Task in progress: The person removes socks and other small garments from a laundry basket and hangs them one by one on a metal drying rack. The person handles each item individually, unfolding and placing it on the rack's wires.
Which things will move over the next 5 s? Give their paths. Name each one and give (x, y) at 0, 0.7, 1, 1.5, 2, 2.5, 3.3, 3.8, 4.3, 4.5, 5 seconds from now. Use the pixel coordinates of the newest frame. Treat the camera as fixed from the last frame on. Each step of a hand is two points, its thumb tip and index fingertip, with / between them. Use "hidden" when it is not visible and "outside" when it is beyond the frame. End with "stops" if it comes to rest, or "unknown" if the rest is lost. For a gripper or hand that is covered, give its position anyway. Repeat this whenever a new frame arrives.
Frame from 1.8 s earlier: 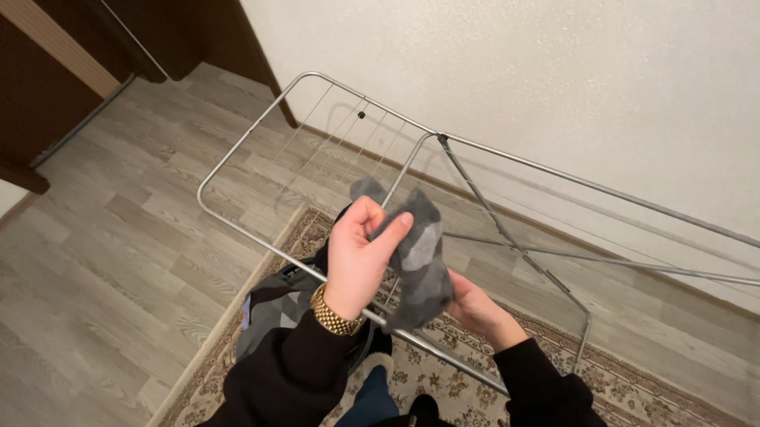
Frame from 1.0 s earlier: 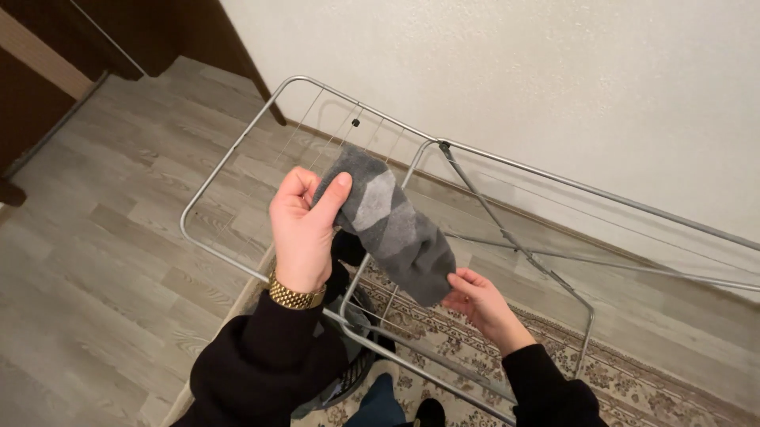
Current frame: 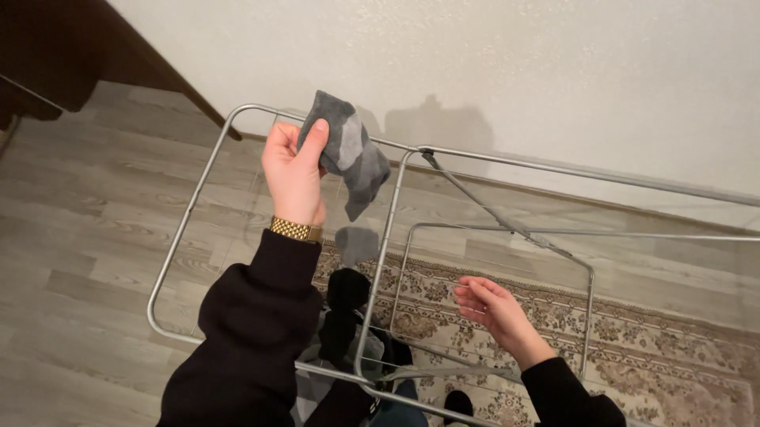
gray argyle sock: (349, 149) (373, 161) (364, 176) (358, 195) (357, 193) (345, 188) (356, 196) (369, 198) (384, 202) (377, 204) (377, 203)
left hand: (320, 120)/(302, 148) (351, 139)/(333, 162) (345, 161)/(329, 182) (326, 197)/(343, 185) (365, 201)/(330, 191) (358, 209)/(361, 186) (374, 219)/(362, 188) (376, 214)/(366, 189) (375, 215)/(366, 193) (375, 216)/(364, 193) (375, 228)/(359, 202)
right hand: (470, 281)/(461, 280) (473, 285)/(464, 284) (473, 293)/(463, 292) (472, 301)/(461, 299) (467, 300)/(457, 299) (469, 300)/(459, 300) (480, 301)/(468, 300) (476, 300)/(464, 301) (478, 301)/(465, 301) (479, 302)/(466, 303) (483, 309)/(470, 309)

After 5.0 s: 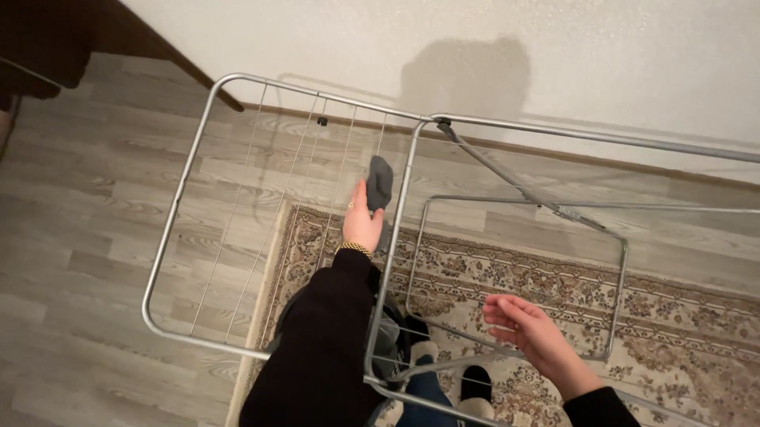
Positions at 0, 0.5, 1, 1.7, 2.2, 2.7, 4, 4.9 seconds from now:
gray argyle sock: (306, 394) (306, 394) (306, 394) (306, 394) (304, 386) (298, 405) outside (252, 364)
left hand: (379, 209)/(361, 180) (368, 255)/(352, 226) (330, 374)/(321, 357) (325, 405)/(317, 396) (313, 393)/(313, 384) (293, 417)/(295, 400) outside (195, 344)/(236, 310)
right hand: (500, 302)/(486, 301) (515, 340)/(498, 337) (524, 402)/(506, 399) (501, 426)/(486, 425) (491, 416)/(475, 413) (473, 422)/(459, 423) outside (270, 344)/(272, 335)

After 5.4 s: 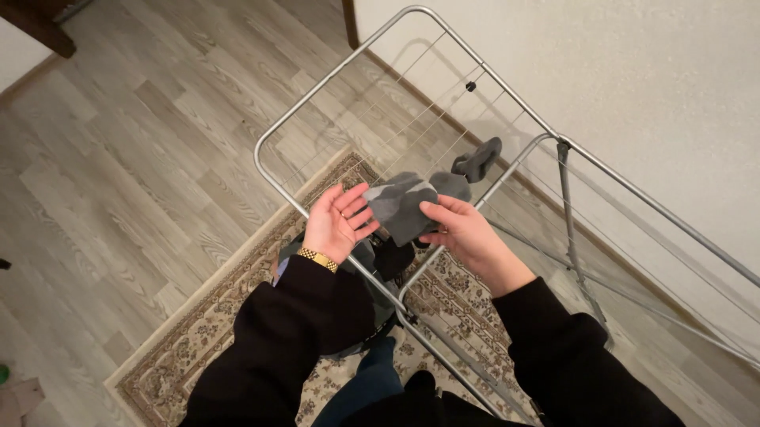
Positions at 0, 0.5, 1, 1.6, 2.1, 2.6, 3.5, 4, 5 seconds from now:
gray argyle sock: (403, 205) (403, 227) (405, 239) (390, 221) (393, 222) (374, 216) (373, 221) (384, 222) (384, 222)
left hand: (340, 185)/(365, 186) (359, 218)/(377, 219) (376, 212)/(394, 215) (389, 218)/(395, 220) (385, 215)/(401, 226) (395, 216)/(389, 222) (401, 228)/(385, 227) (406, 267)/(398, 245) (341, 342)/(342, 339)
right hand: (419, 204)/(414, 203) (420, 228)/(419, 229) (415, 246)/(413, 247) (396, 263)/(396, 249) (399, 264)/(401, 247) (402, 275)/(394, 263) (409, 298)/(393, 287) (410, 338)/(391, 331) (413, 392)/(395, 387)

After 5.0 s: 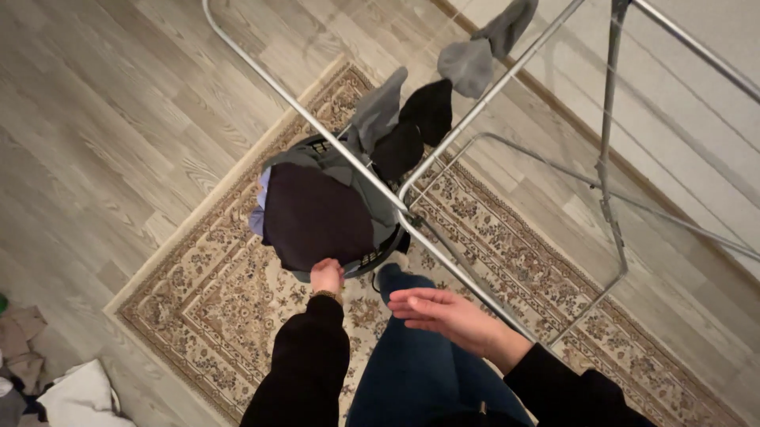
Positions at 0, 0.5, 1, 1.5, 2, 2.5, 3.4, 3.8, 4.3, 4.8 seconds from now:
dark purple-black garment: (316, 217) (316, 215) (306, 223) (306, 225) (353, 245) (445, 358) (472, 315) (466, 145) (428, 15) outside
left hand: (335, 263)/(336, 260) (323, 248)/(337, 262) (299, 254)/(311, 262) (297, 240)/(302, 236) (348, 245)/(325, 230) (429, 347)/(431, 326) (369, 312)/(362, 284) (334, 181)/(322, 169) (313, 83)/(303, 69) (299, 40)/(291, 31)
right hand: (410, 300)/(391, 297) (409, 295)/(393, 293) (402, 295)/(383, 293) (412, 304)/(390, 299) (434, 300)/(410, 292) (474, 311)/(441, 311) (624, 260)/(621, 231) (655, 71)/(659, 31) outside outside

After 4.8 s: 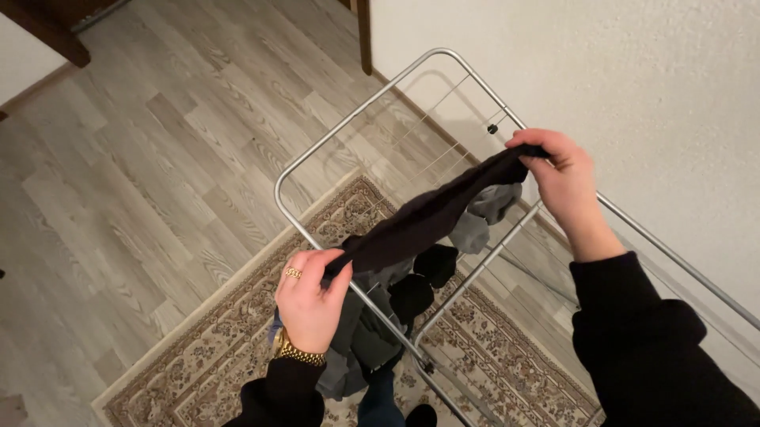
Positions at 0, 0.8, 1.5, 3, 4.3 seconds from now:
dark purple-black garment: (427, 218) (429, 223) (428, 217) (410, 194) (414, 205)
left hand: (345, 259)/(340, 254) (363, 271)/(357, 263) (387, 273)/(389, 268) (381, 254)/(354, 221) (374, 271)/(357, 242)
right hand: (525, 160)/(512, 146) (495, 181)/(491, 168) (500, 182)/(493, 173) (440, 178)/(442, 159) (468, 176)/(469, 160)

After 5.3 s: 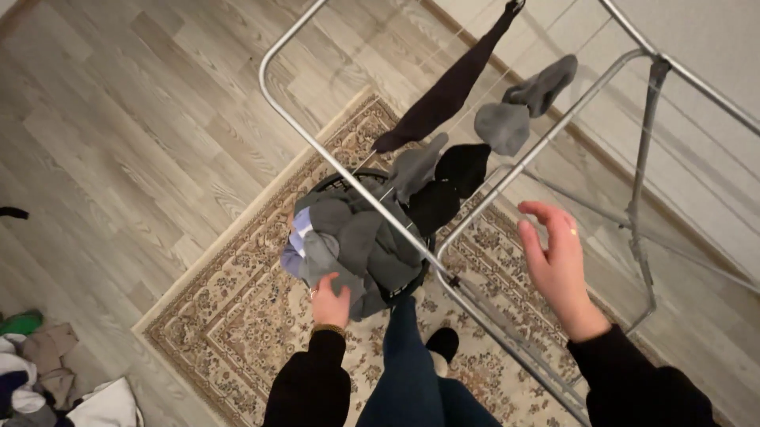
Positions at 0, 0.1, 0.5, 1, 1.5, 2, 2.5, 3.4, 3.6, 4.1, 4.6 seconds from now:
plain gray short sock: (325, 261) (325, 261) (328, 267) (338, 281) (434, 342) (533, 394) (587, 380) (521, 116) (500, 101) (484, 94) (463, 92)
left hand: (349, 290)/(339, 277) (347, 292)/(334, 273) (347, 290)/(349, 268) (348, 293)/(341, 279) (405, 342)/(411, 326) (499, 400)/(482, 335) (530, 399)/(534, 376) (449, 277)/(451, 258) (433, 262)/(435, 249) (428, 252)/(430, 241) (421, 253)/(425, 246)
right hand: (523, 223)/(523, 207) (518, 243)/(519, 227) (504, 294)/(500, 272) (497, 309)/(492, 289) (449, 368)/(461, 303) (535, 387)/(529, 365) (635, 349)/(614, 323) (532, 106)/(524, 97) (519, 88)/(505, 83) (494, 82)/(485, 74) (494, 105)/(467, 93)

